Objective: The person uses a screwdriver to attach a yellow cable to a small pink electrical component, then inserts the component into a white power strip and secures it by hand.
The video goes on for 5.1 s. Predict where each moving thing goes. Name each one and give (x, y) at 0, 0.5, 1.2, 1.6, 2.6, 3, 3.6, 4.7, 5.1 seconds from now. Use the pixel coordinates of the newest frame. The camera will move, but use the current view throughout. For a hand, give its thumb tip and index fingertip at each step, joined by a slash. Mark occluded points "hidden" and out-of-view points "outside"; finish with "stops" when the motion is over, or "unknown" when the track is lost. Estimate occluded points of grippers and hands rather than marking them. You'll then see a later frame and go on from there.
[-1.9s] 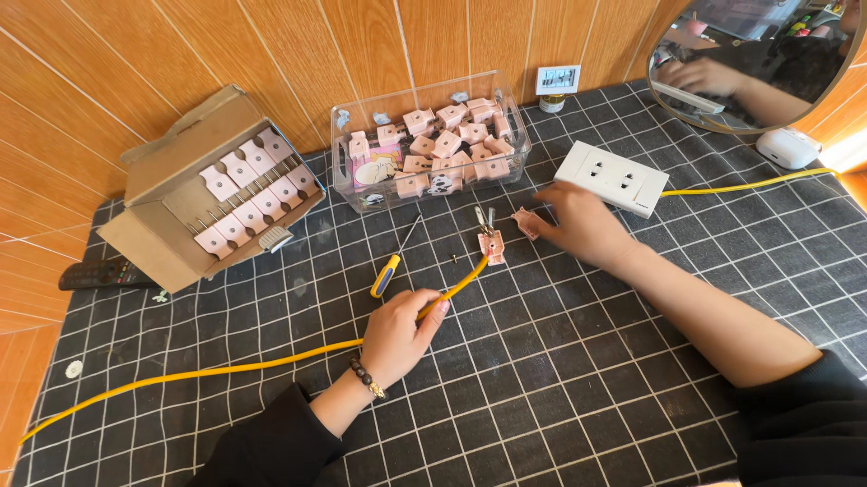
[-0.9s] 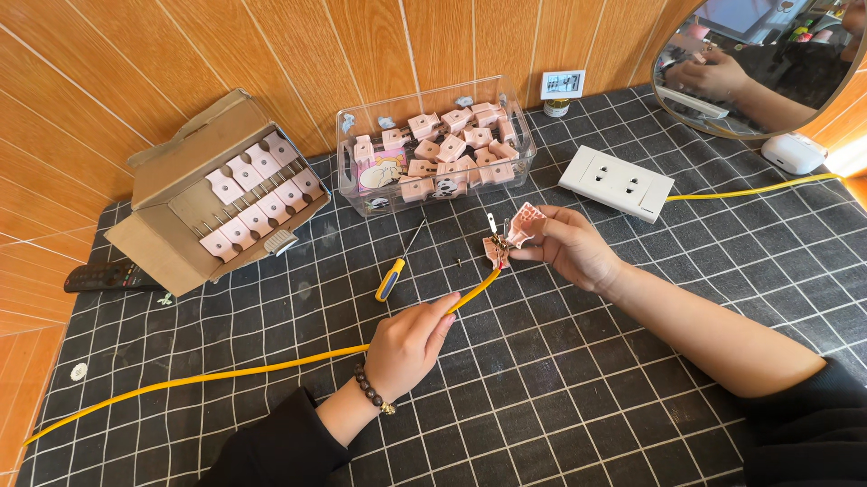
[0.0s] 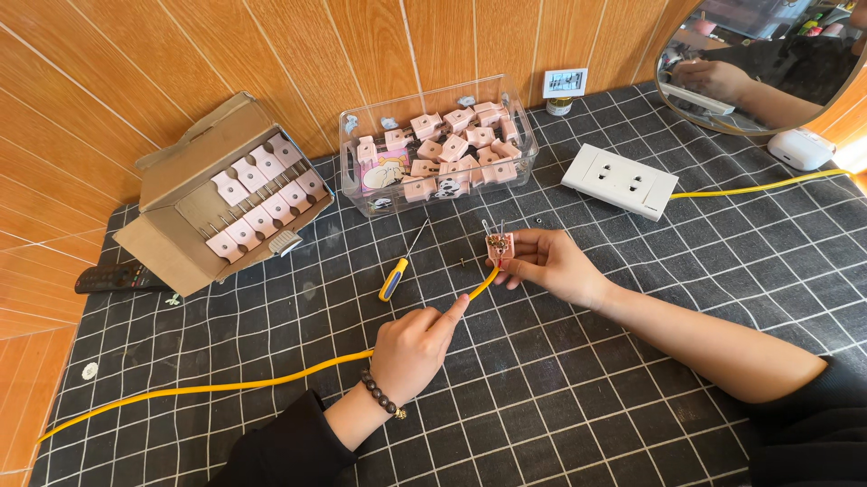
pink plug shell half: (503, 249) (501, 256) (502, 268) (501, 270) (496, 283) (491, 291) (488, 294) (490, 301) (497, 281)
left hand: (445, 321)/(469, 298) (447, 328)/(471, 308) (446, 339)/(473, 315) (472, 331)/(479, 314) (479, 272)/(477, 251) (480, 273)/(483, 258) (479, 264)/(487, 264) (481, 279)/(482, 277) (493, 296)/(493, 259)
right hand: (501, 269)/(488, 248) (499, 264)/(494, 254) (500, 264)/(490, 263) (501, 265)/(491, 269) (485, 282)/(481, 282) (480, 293)/(477, 291) (483, 287)/(472, 297) (481, 300)/(474, 299) (490, 272)/(481, 276)

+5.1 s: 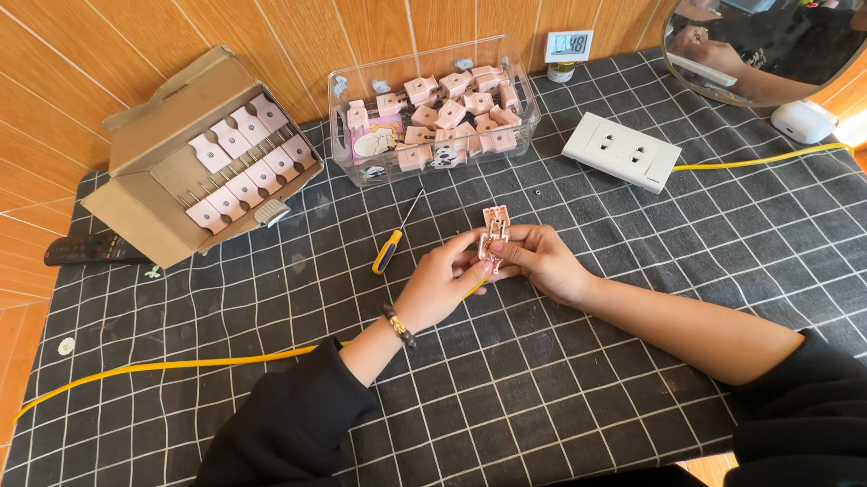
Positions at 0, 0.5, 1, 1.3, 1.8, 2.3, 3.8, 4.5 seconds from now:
pink plug shell half: (492, 252) (497, 251) (488, 275) (487, 271) (499, 235) (502, 239) (501, 236) (492, 239)
pink plug shell half: (496, 221) (496, 221) (487, 228) (485, 237) (450, 220) (491, 237) (489, 238) (480, 239)
left hand: (488, 267)/(488, 229) (475, 252)/(491, 231) (479, 263)/(495, 242) (474, 273)/(491, 237) (462, 237)/(444, 189) (491, 262)/(490, 231) (443, 247)/(448, 236) (479, 253)/(486, 249)
right hand: (486, 242)/(476, 247) (486, 243)/(478, 245) (479, 278)/(471, 279) (477, 274)/(469, 271) (494, 231)/(483, 230) (487, 242)/(479, 235) (483, 249)/(474, 235) (475, 262)/(471, 227)

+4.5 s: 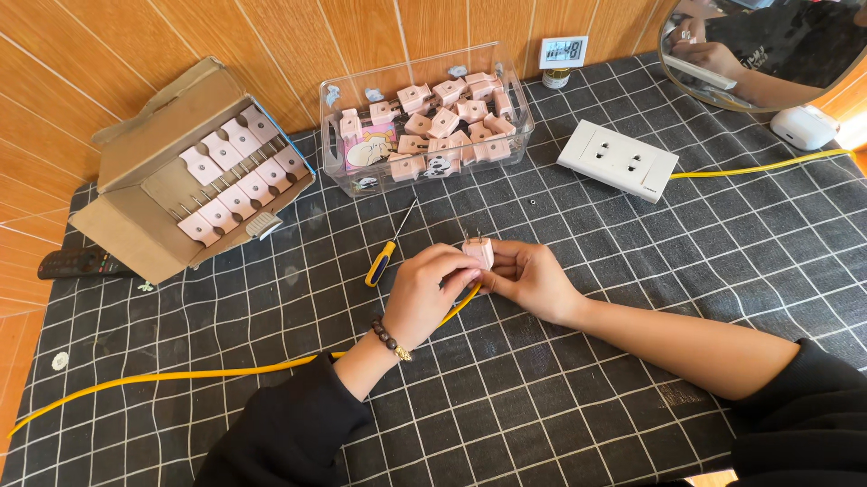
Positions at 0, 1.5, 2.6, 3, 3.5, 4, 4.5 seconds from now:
yellow cable with metal prongs: (257, 371) (254, 370) (254, 371) (259, 350) stops
pink plug shell half: (488, 253) (486, 266) (484, 257) (520, 216) (515, 207) (513, 209) (509, 214)
pink plug shell half: (475, 253) (473, 264) (472, 257) (508, 217) (502, 208) (500, 210) (497, 215)
yellow and blue screwdriver: (389, 249) (389, 249) (389, 249) (390, 245) (399, 217) (441, 249) (459, 254)
left hand: (474, 268)/(481, 264) (481, 268)/(478, 246) (478, 267)/(472, 247) (391, 273)/(377, 254) (380, 222)/(395, 215) (446, 257)/(441, 249) (461, 269)/(458, 260)
right hand: (470, 276)/(467, 240) (528, 206)/(533, 205) (473, 287)/(471, 264) (496, 236)/(505, 225) (498, 223)/(501, 215) (496, 227)/(499, 218) (492, 233)/(502, 223)

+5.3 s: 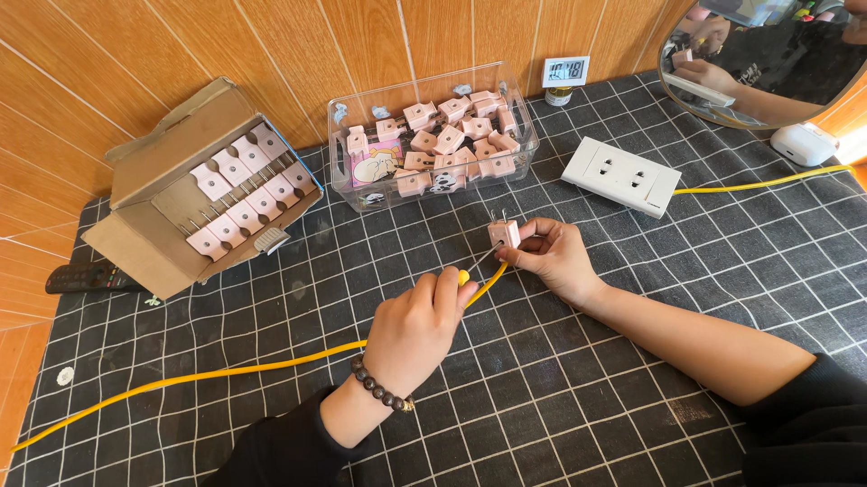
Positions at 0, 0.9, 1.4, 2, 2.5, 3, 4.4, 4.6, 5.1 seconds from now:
pink plug shell half: (512, 235) (511, 235) (512, 234) (511, 234) (511, 235) (525, 225) (523, 214) stops
pink plug shell half: (500, 237) (499, 236) (500, 235) (498, 236) (499, 237) (515, 226) (511, 216) stops
yellow and blue screwdriver: (463, 276) (468, 268) (457, 274) (467, 272) (460, 272) (460, 267) (424, 245) (437, 262) (452, 266)
left hand: (470, 289)/(453, 274) (477, 286)/(476, 270) (468, 284)/(444, 266) (469, 288)/(466, 272) (460, 284)/(455, 264) (451, 268)/(467, 270) (429, 263)/(432, 230) (441, 275)/(435, 251) (454, 279)/(450, 264)
right hand: (497, 254)/(507, 243) (496, 254)/(505, 241) (497, 253)/(504, 240) (495, 254)/(504, 242) (497, 252)/(507, 241) (508, 241)/(527, 227) (505, 229)/(510, 219) stops

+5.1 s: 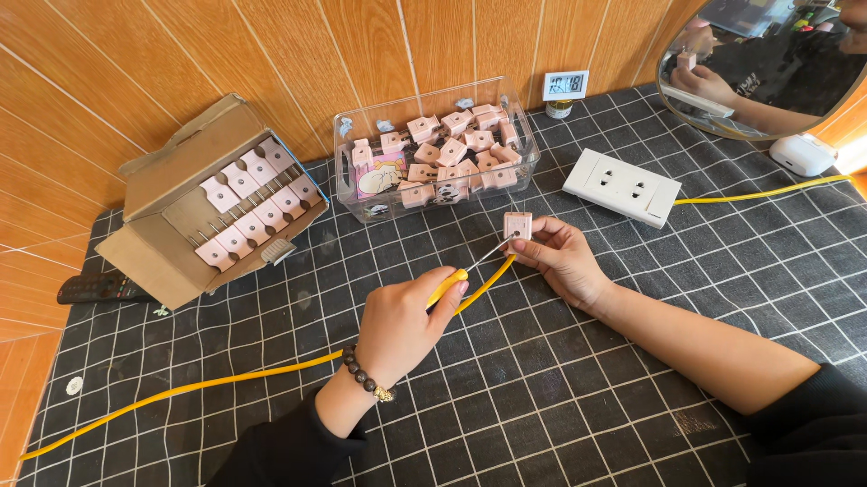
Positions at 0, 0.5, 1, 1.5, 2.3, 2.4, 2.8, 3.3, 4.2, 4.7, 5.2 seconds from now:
yellow cable with metal prongs: (271, 371) (270, 367) (273, 371) (268, 371) (270, 375) (263, 379) (272, 380) (252, 388) (221, 349) (222, 377) (241, 383)
pink plug shell half: (527, 227) (527, 232) (523, 240) (525, 240) (514, 237) (509, 241) (534, 244) (504, 311) (454, 273) (443, 296) (460, 288)
pink plug shell half: (516, 227) (515, 232) (511, 242) (515, 240) (501, 238) (498, 242) (519, 245) (493, 308) (444, 273) (435, 295) (452, 287)
yellow and blue screwdriver: (458, 276) (462, 276) (472, 271) (459, 277) (421, 265) (422, 270) (382, 252) stops
white power strip: (622, 187) (622, 187) (622, 187) (622, 187) (622, 187) (622, 187) (622, 187) (622, 187) (618, 184) (498, 286) (496, 297)
left hand: (460, 288)/(456, 273) (453, 277)/(457, 285) (462, 284)/(473, 272) (458, 286)/(466, 275) (419, 275)/(418, 259) (444, 280)/(447, 261) (515, 344)/(512, 299) (504, 320)/(496, 286) (460, 274)/(456, 261) (461, 283)/(447, 285) (480, 286)/(453, 291)
right hand: (512, 243)/(516, 232) (510, 251)/(519, 237) (508, 258)/(520, 246) (511, 254)/(527, 244) (509, 244)/(509, 235) (509, 245)/(506, 238) (531, 256)/(503, 212) (499, 290)/(508, 325) (607, 229)/(631, 168) (505, 321)/(488, 259) (488, 338)/(476, 275)

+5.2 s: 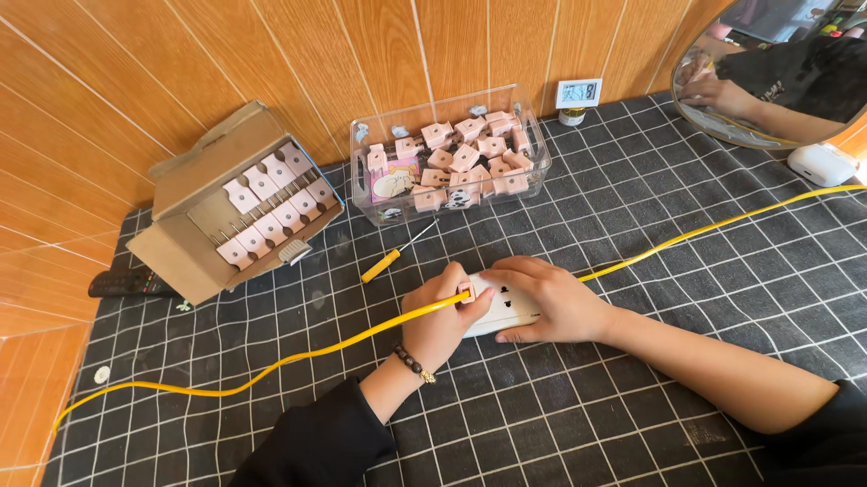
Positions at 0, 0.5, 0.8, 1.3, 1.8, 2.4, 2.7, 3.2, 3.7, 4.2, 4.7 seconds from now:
yellow cable with metal prongs: (257, 377) (255, 357) stops
white power strip: (504, 300) (501, 278) stops
left hand: (488, 290)/(462, 294) (491, 310)/(467, 238) (488, 312)/(471, 246) (491, 313)/(465, 238) (491, 311)/(467, 239) (490, 312)/(471, 249) stops
right hand: (496, 341)/(484, 278) (500, 318)/(497, 235) (499, 317)/(495, 244) stops

